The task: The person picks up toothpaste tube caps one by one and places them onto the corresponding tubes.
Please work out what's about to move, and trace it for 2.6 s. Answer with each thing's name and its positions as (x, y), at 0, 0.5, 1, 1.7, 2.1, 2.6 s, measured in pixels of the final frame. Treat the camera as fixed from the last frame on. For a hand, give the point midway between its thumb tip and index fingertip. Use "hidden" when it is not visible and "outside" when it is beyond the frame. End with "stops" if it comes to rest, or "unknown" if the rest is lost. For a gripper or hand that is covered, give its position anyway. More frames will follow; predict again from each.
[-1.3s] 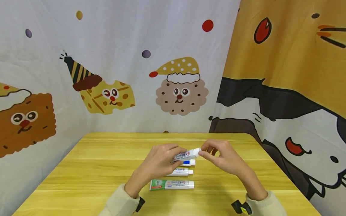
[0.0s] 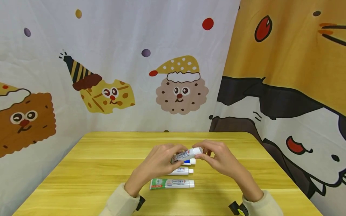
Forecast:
green and white toothpaste tube with white cap: (184, 155) (184, 154) (184, 151) (182, 147) (180, 146) (180, 149)
left hand: (186, 158) (186, 159) (183, 153) (173, 151) (171, 148) (171, 149)
right hand: (195, 154) (195, 152) (196, 147) (197, 144) (197, 147) (193, 150)

